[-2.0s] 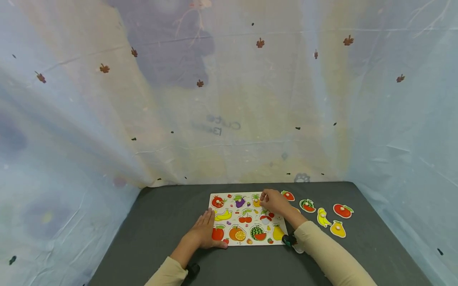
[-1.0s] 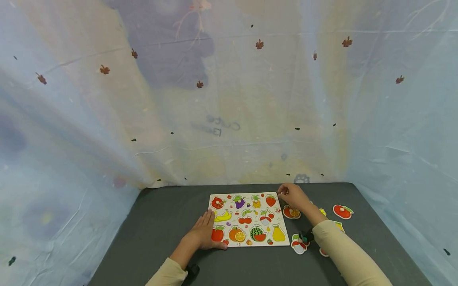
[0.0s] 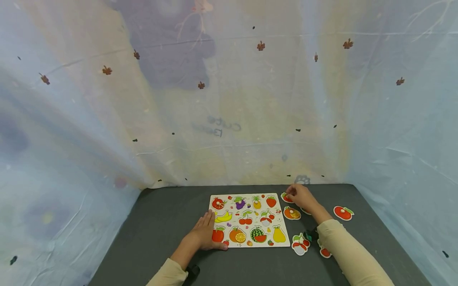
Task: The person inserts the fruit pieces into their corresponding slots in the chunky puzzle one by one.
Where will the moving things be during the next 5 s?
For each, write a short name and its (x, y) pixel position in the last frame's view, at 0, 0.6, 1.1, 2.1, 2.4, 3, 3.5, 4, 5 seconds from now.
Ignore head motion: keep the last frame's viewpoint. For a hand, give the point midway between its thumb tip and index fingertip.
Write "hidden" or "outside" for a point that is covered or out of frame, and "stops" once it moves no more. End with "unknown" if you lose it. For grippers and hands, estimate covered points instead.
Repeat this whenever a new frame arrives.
red strawberry puzzle piece: (287, 197) (287, 197) (287, 197) (284, 196) (282, 196) (276, 197) (273, 198) stops
right hand: (285, 196) (285, 198) (285, 198) (282, 196) (280, 196) (275, 197) (272, 199) (271, 200) (269, 201)

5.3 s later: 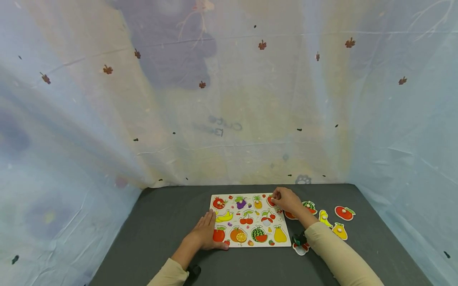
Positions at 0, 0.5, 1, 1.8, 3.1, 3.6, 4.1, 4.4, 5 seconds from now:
right hand: (270, 201) (270, 201) (270, 202) (281, 203) (322, 209) (325, 219) stops

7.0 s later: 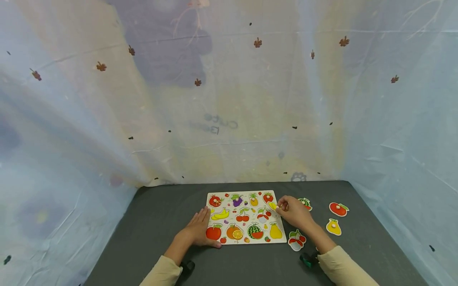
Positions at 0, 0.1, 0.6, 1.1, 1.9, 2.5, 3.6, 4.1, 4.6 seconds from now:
yellow banana puzzle piece: (275, 207) (273, 207) (259, 208) (248, 210) (231, 212) (223, 214) (219, 214) stops
right hand: (275, 210) (273, 210) (260, 210) (247, 212) (231, 213) (222, 215) (217, 216) stops

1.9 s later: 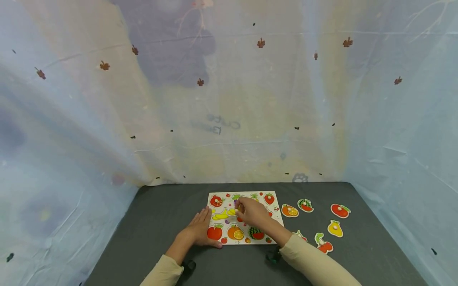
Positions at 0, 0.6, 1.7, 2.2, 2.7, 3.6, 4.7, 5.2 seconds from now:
yellow banana puzzle piece: (233, 212) (224, 214) stops
right hand: (232, 213) (223, 215) (219, 216) (218, 216) (218, 217) (232, 214) (272, 215) (289, 219)

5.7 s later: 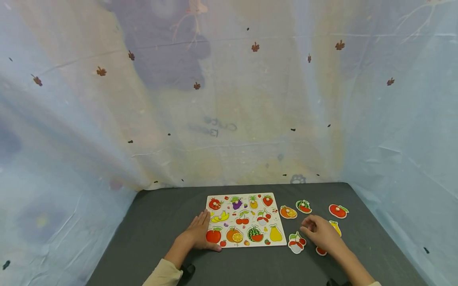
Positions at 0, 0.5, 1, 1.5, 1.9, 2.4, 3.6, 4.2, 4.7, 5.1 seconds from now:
red cherries puzzle piece: (321, 249) (321, 249) (321, 249) (320, 246) (321, 245) (317, 240) (295, 228) (281, 226) (269, 224) (262, 223)
right hand: (299, 230) (310, 240) (316, 244) (317, 247) (318, 247) (314, 241) (292, 230) (278, 227) (266, 225) (260, 224)

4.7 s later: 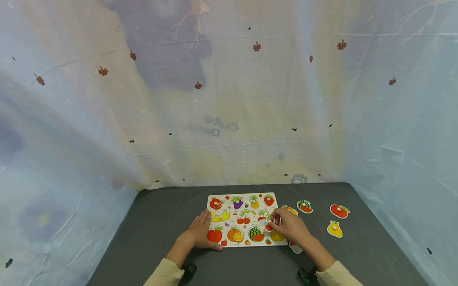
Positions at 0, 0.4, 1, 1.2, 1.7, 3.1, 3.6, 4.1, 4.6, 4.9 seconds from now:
red cherries puzzle piece: (270, 224) (263, 222) (254, 221) (250, 221) (244, 219) stops
right hand: (267, 225) (261, 224) (250, 223) (248, 222) (242, 219) (239, 218) (239, 219) (242, 221) (248, 223) (252, 224)

